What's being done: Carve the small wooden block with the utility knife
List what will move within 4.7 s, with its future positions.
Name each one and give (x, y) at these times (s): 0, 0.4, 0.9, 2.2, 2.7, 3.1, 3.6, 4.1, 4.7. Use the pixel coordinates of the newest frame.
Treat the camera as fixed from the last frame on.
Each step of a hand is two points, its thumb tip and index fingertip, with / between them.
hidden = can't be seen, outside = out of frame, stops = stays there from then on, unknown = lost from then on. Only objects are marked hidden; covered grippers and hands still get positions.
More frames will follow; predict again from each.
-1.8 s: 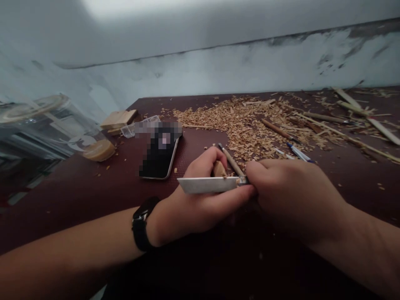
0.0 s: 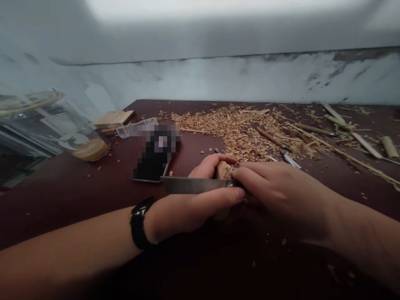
round wooden block: (223, 172) (221, 179) (218, 177) (217, 176) (220, 175) (212, 174) (219, 178) (218, 205) (219, 201)
yellow and black utility knife: (222, 184) (237, 163) (249, 152) (215, 175) (217, 172) (226, 164) (254, 149) (274, 142) (271, 141)
left hand: (252, 191)/(238, 164) (242, 200)/(237, 163) (235, 190)/(245, 160) (235, 192)/(241, 170) (241, 188)/(243, 171) (245, 177)/(239, 165) (226, 192)/(244, 164) (194, 141)/(268, 175) (195, 134)/(264, 176)
right hand: (236, 196)/(239, 195) (241, 174)/(248, 174) (245, 166)/(259, 175) (228, 185)/(229, 173) (239, 177)/(235, 173) (247, 173)/(245, 178) (242, 161)/(249, 170) (257, 140)/(276, 163) (254, 143)/(274, 165)

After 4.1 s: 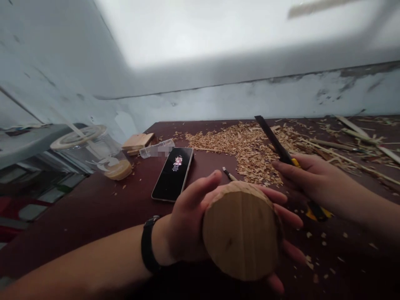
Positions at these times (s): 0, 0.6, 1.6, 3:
round wooden block: (241, 231) (241, 226) (235, 196) (233, 192)
yellow and black utility knife: (289, 162) (286, 161) (253, 195) (246, 206)
left hand: (215, 169)/(287, 201) (214, 161)/(283, 201) (269, 215)/(252, 178) (266, 221)/(240, 196)
right hand: (272, 161)/(294, 184) (268, 163)/(293, 185) (257, 209)/(265, 213) (280, 207)/(273, 216)

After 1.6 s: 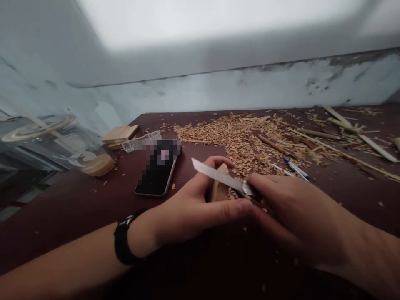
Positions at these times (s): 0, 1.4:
yellow and black utility knife: (239, 187) (233, 197)
left hand: (252, 206)/(238, 169) (250, 212)/(225, 188)
right hand: (242, 200)/(250, 204) (266, 197)/(259, 206)

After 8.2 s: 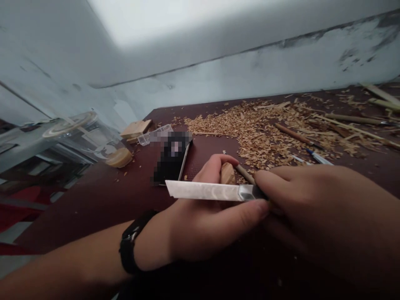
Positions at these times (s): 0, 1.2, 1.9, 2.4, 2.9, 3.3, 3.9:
round wooden block: (227, 175) (229, 185) (242, 190) (233, 171) (239, 184) (237, 188) (234, 170)
yellow and black utility knife: hidden hidden (269, 152) (272, 156) (282, 157) (272, 169) (243, 180)
left hand: (273, 207)/(247, 176) (275, 206)/(247, 171) (273, 220)/(261, 175) (263, 192)/(233, 144) (265, 185)/(240, 156) (262, 193)/(256, 160) (263, 201)/(256, 163)

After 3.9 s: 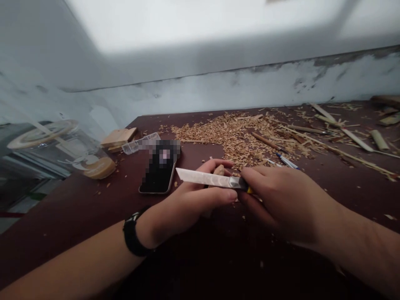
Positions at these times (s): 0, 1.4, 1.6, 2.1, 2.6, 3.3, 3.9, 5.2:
round wooden block: (221, 172) (220, 183) (224, 185) (215, 174) (226, 186) (223, 178) (219, 175) (220, 180)
yellow and black utility knife: (229, 182) (223, 199) (228, 200) (227, 182) (233, 199) (232, 186) (230, 181) (234, 186)
left hand: (244, 195)/(238, 166) (250, 195)/(233, 175) (253, 196)/(238, 172) (250, 177)/(225, 172) (260, 205)/(237, 182) (259, 202)/(232, 180) (257, 190)/(225, 179) (254, 190)/(223, 184)
right hand: (241, 189)/(246, 193) (254, 200)/(245, 203) (258, 191)/(252, 197) (268, 186)/(261, 199) (262, 190)/(257, 197) (263, 190)/(256, 197) (265, 185)/(263, 196) (258, 193)/(257, 196)

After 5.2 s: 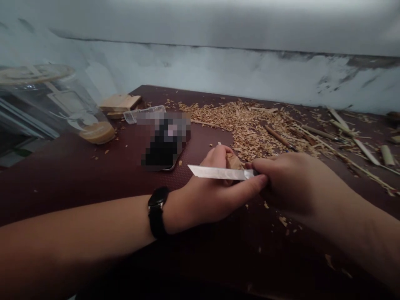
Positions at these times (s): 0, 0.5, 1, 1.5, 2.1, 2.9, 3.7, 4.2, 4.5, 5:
round wooden block: (233, 165) (229, 167) (234, 163) (233, 157) (236, 162) (236, 153) (229, 159) (234, 160) (232, 155) (237, 162)
yellow and black utility knife: (241, 174) (240, 164) (232, 174) (234, 168) (236, 174) (240, 165) (233, 160) (232, 171) (231, 167) (227, 174)
left hand: (271, 180)/(236, 170) (273, 182)/(247, 162) (267, 177)/(247, 152) (266, 168)/(246, 155) (268, 184)/(249, 156) (271, 166)/(245, 161) (262, 161)/(240, 152) (264, 175)/(249, 154) (264, 168)/(245, 155) (267, 185)/(257, 158)
right hand: (265, 185)/(263, 188) (251, 185)/(250, 185) (251, 183)/(256, 185) (257, 173)/(262, 176) (253, 186)/(258, 188) (270, 176)/(269, 185) (265, 170)/(256, 178) (257, 170)/(251, 177) (263, 172)/(258, 180) (255, 174)/(247, 175)

